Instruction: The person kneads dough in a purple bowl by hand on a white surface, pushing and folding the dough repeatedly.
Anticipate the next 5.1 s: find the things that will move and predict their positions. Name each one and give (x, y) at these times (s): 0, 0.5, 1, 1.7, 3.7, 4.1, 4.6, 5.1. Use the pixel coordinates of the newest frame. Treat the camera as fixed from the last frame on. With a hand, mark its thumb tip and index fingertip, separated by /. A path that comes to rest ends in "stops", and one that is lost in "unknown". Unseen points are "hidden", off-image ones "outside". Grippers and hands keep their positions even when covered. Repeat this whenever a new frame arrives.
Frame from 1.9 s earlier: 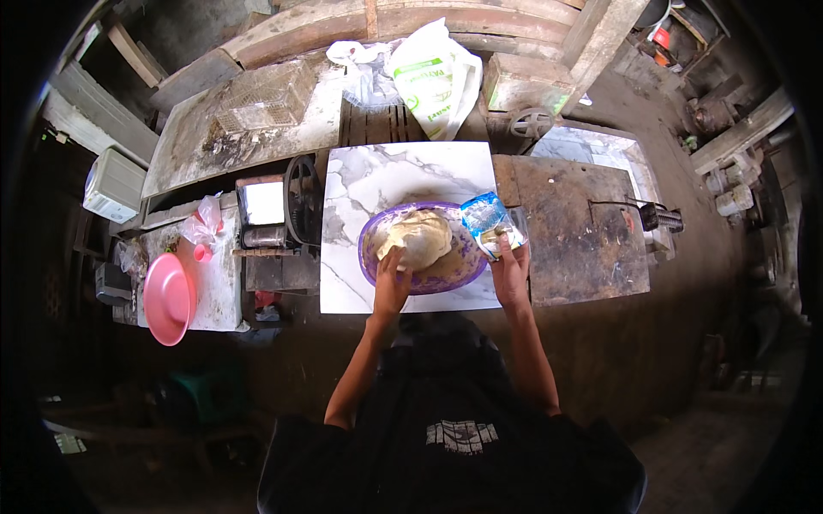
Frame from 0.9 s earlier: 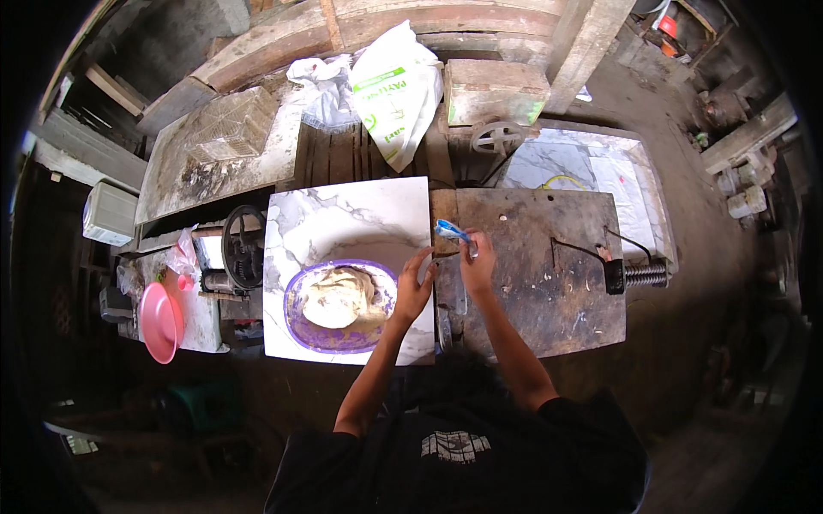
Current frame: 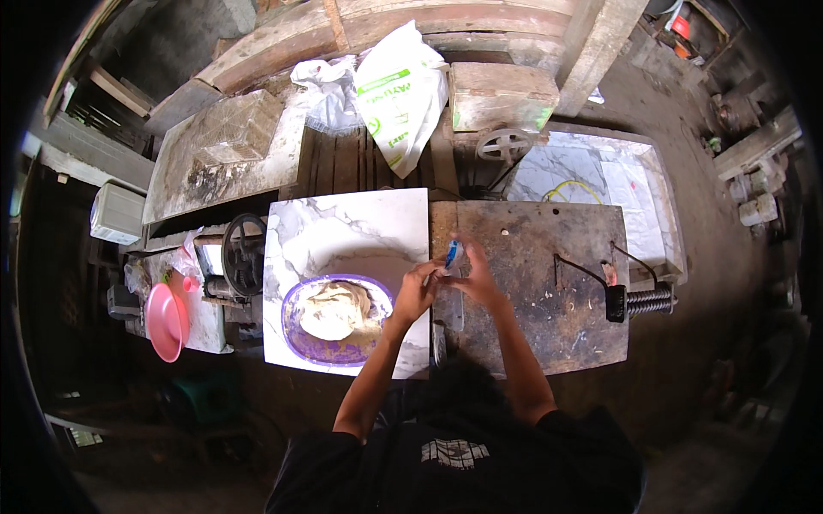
blue and white plastic packet: (451, 256) (450, 256) (456, 249) (445, 243) (465, 238) stops
lump of pale dough: (334, 311) (334, 311) (334, 311) (334, 311) (356, 304) (351, 308) (353, 307) (356, 313)
left hand: (439, 272)/(442, 266) (426, 257)/(429, 255) (421, 259)/(414, 240) (417, 281)/(419, 268) (391, 288)/(385, 261) (396, 288)/(384, 258) (408, 304)/(392, 258) (414, 312)/(395, 279)
right hand: (444, 279)/(458, 241) (449, 272)/(451, 254) (458, 259)/(461, 256) (439, 259)/(444, 259) (426, 290)/(429, 281) (410, 294)/(398, 269) (409, 281)/(394, 257) (411, 296)/(402, 281)

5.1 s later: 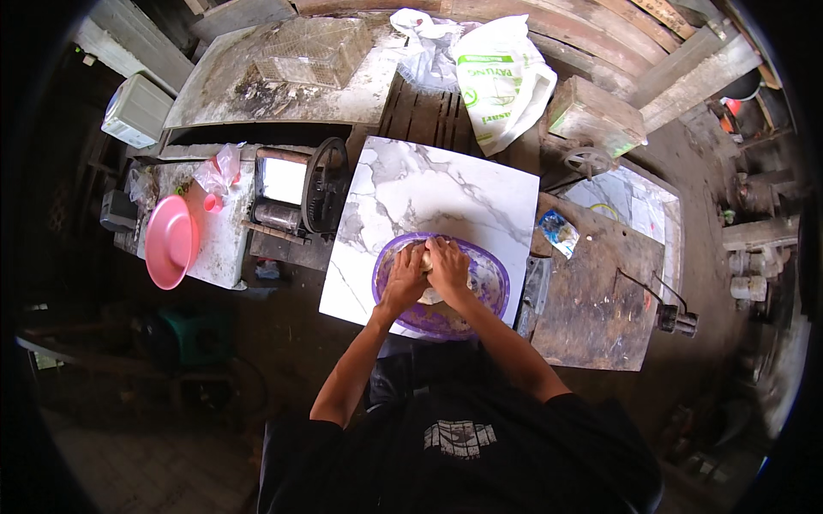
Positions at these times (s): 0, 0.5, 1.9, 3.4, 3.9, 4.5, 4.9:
lump of pale dough: (428, 274) (419, 252) (417, 267) (417, 256) (420, 252) (421, 269) (424, 287)
purple oval plastic bowl: (440, 285) (440, 285) (440, 285) (440, 285) (417, 262) (421, 266) (429, 277)
left hand: (434, 284)/(425, 247) (412, 254)/(410, 225) (413, 253)/(409, 246) (395, 241)/(403, 242) (418, 245)/(411, 242) (412, 243)/(410, 251) (415, 255)/(410, 263)
right hand: (434, 268)/(429, 251) (429, 251)/(420, 227) (416, 283)/(416, 244) (430, 266)/(434, 245) (424, 254)/(429, 230) (420, 253)/(430, 258) (423, 264)/(430, 275)

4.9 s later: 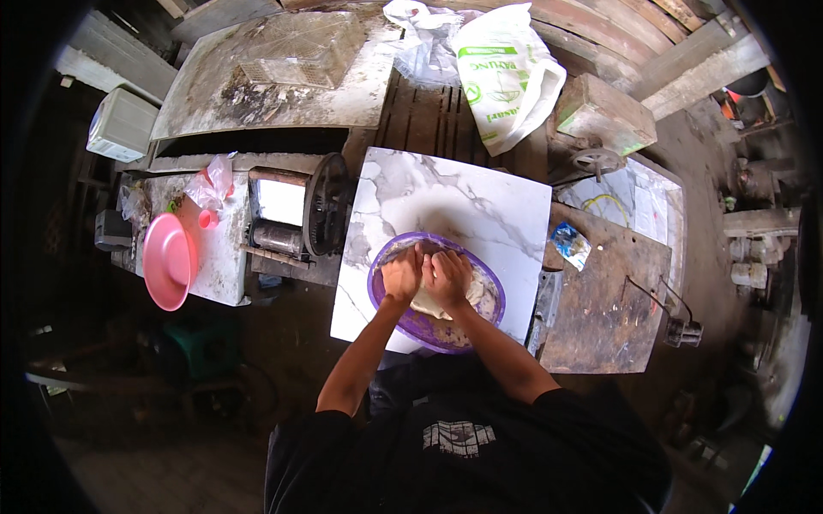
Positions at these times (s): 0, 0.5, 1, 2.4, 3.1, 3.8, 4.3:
lump of pale dough: (431, 287) (429, 262) (431, 266) (424, 259) (427, 238) (447, 247) (453, 270)
purple oval plastic bowl: (436, 292) (436, 292) (436, 292) (436, 292) (440, 252) (452, 254) (462, 272)
left hand: (420, 253)/(415, 261) (432, 284)/(417, 236) (421, 278)/(419, 254) (405, 267)/(401, 243) (397, 239)/(390, 227) (408, 237)/(409, 203) (407, 257)/(417, 226)
right hand: (429, 263)/(436, 273) (422, 242)/(427, 242) (447, 282)/(437, 269) (433, 266)/(420, 249) (442, 248)/(427, 248) (423, 268)/(433, 239) (437, 292)/(439, 262)

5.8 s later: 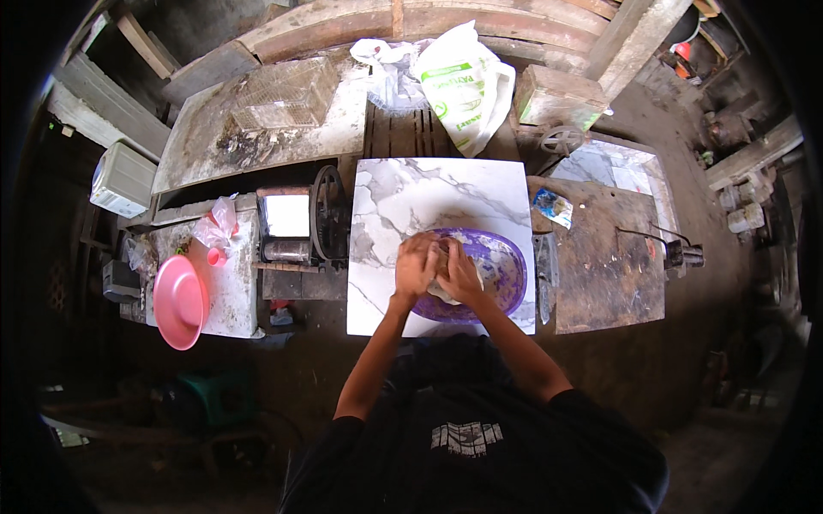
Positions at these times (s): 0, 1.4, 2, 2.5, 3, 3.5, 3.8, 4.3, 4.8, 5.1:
lump of pale dough: (445, 271) (438, 273) (428, 279) (433, 274) (431, 292) (433, 291) (428, 273) (427, 269) (431, 274) (449, 273)
purple oval plastic bowl: (464, 275) (458, 278) (453, 278) (464, 276) (464, 276) (464, 276) (464, 276) (465, 272) (468, 276) (445, 263)
left hand: (430, 254)/(433, 243) (397, 242)/(400, 249) (387, 255)/(387, 262) (432, 293)/(416, 255) (433, 308)/(430, 270) (436, 296)/(425, 273) (429, 277)/(416, 252) (417, 298)/(382, 253) (392, 294)/(380, 257) (381, 283)/(376, 250)
right hand: (432, 277)/(437, 255) (452, 245)/(453, 260) (446, 251)/(446, 259) (444, 285)/(436, 254) (445, 307)/(437, 274) (447, 288)/(441, 271) (440, 266)/(434, 249) (460, 294)/(445, 249) (460, 290)/(457, 264) (475, 284)/(463, 262)

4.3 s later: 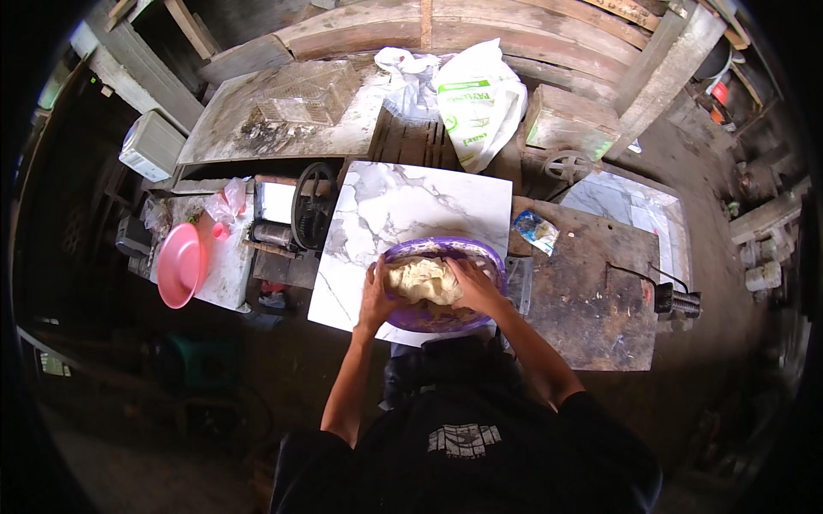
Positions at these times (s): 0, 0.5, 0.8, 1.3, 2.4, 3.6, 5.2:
lump of pale dough: (426, 280) (426, 286) (440, 287) (436, 276) (440, 302) (439, 297) (426, 278)
purple oval plastic bowl: (441, 284) (447, 289) (426, 272) (429, 285) stops
left hand: (410, 307)/(382, 257) (386, 299)/(381, 261) (377, 286)/(378, 254) (410, 272)/(417, 261) (437, 284)/(439, 282) (436, 323)/(436, 270) (389, 249)/(403, 245)
right hand: (454, 311)/(446, 264) (453, 307)/(454, 280) (466, 302)/(456, 278) (444, 276)/(438, 253) (446, 300)/(444, 290) (443, 288)/(444, 274) (419, 262)/(420, 250)

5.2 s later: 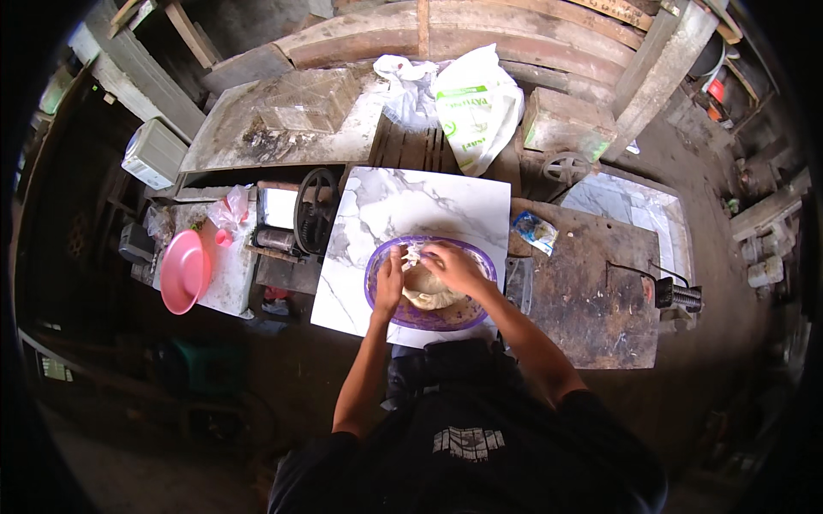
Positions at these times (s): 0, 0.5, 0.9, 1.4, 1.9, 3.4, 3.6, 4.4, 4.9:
lump of pale dough: (431, 283) (440, 314) (444, 324) (436, 294) (447, 298) (447, 307) (444, 301) (456, 324) (457, 316)
left hand: (394, 254)/(407, 251) (411, 283)/(420, 302) (410, 304)/(420, 326) (441, 302)/(416, 284) (423, 293)/(425, 277) (439, 325)/(432, 296) (441, 315)/(428, 285) (456, 342)/(448, 304) (455, 321)/(447, 291)
right hand: (424, 267)/(424, 255) (430, 290)/(438, 297) (439, 300)/(447, 309) (427, 272)/(433, 272) (450, 320)/(449, 316) (456, 309)/(455, 295) (457, 303)/(453, 282) (469, 334)/(457, 302) (472, 311)/(466, 295)

